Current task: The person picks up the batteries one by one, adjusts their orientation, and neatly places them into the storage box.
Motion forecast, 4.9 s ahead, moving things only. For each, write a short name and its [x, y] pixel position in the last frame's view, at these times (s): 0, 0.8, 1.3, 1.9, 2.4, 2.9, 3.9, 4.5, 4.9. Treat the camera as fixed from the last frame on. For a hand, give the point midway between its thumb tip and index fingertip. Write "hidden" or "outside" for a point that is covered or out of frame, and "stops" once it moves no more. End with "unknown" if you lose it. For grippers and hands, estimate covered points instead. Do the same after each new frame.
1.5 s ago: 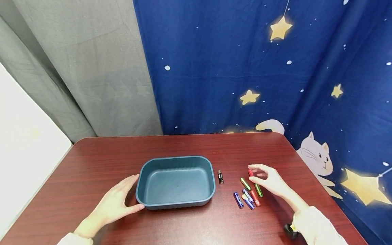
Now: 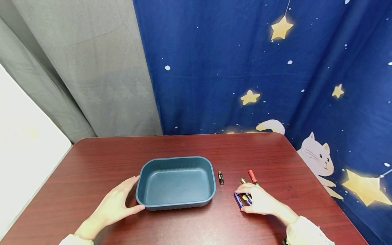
blue battery: [239, 201] [237, 195] [234, 185] [220, 177] [207, 173] [195, 172] [169, 174] [155, 177] [150, 181]
right hand: [236, 202] [234, 197] [230, 188] [215, 179] [203, 174] [191, 174] [164, 176] [150, 179] [145, 183]

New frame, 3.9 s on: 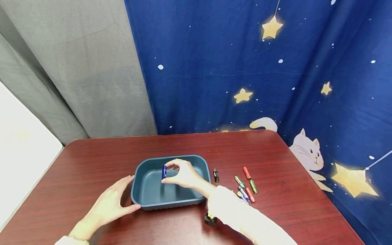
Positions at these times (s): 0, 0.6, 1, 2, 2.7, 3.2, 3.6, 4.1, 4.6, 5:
blue battery: [164, 173] [150, 176] [145, 180] [144, 185] stops
right hand: [159, 175] [145, 178] [140, 182] [139, 188] [138, 188] [143, 180] [155, 173] [189, 161] [234, 160] [246, 170]

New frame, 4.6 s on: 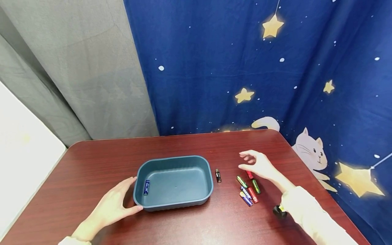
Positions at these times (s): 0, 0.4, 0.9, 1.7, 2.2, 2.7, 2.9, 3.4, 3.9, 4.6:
red battery: [249, 174] [249, 174] [249, 174] [248, 170] [248, 170] [247, 169] [246, 168] [238, 162] [215, 160] [182, 161]
right hand: [236, 161] [248, 171] [246, 173] [244, 173] [244, 173] [243, 173] [242, 172] [233, 166] [211, 163] [177, 163]

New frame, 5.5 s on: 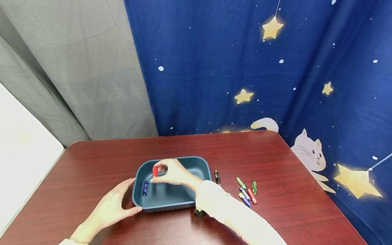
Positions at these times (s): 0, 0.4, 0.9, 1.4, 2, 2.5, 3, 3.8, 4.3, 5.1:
red battery: [155, 171] [152, 180] [151, 182] [150, 185] stops
right hand: [149, 176] [145, 184] [143, 189] [144, 193] [142, 193] [150, 183] [171, 170] [215, 165] [214, 178] [214, 176]

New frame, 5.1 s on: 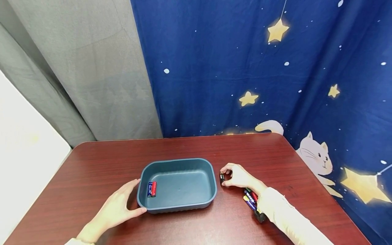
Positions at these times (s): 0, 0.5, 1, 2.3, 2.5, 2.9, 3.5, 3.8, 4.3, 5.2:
black battery: [222, 178] [221, 161] [198, 159] [159, 185] [158, 186] stops
right hand: [219, 178] [217, 162] [194, 160] [154, 186] [154, 188] [154, 189] [153, 190] [152, 190] [155, 180] [203, 168]

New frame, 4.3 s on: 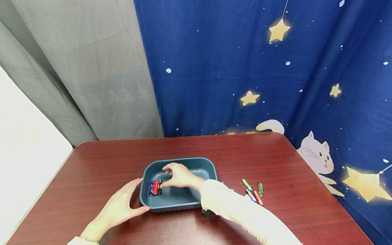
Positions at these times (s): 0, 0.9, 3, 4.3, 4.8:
green battery: [260, 189] hidden [261, 186] [223, 163] [198, 168]
right hand: [157, 179] [205, 167] [257, 188] [219, 166] [195, 169]

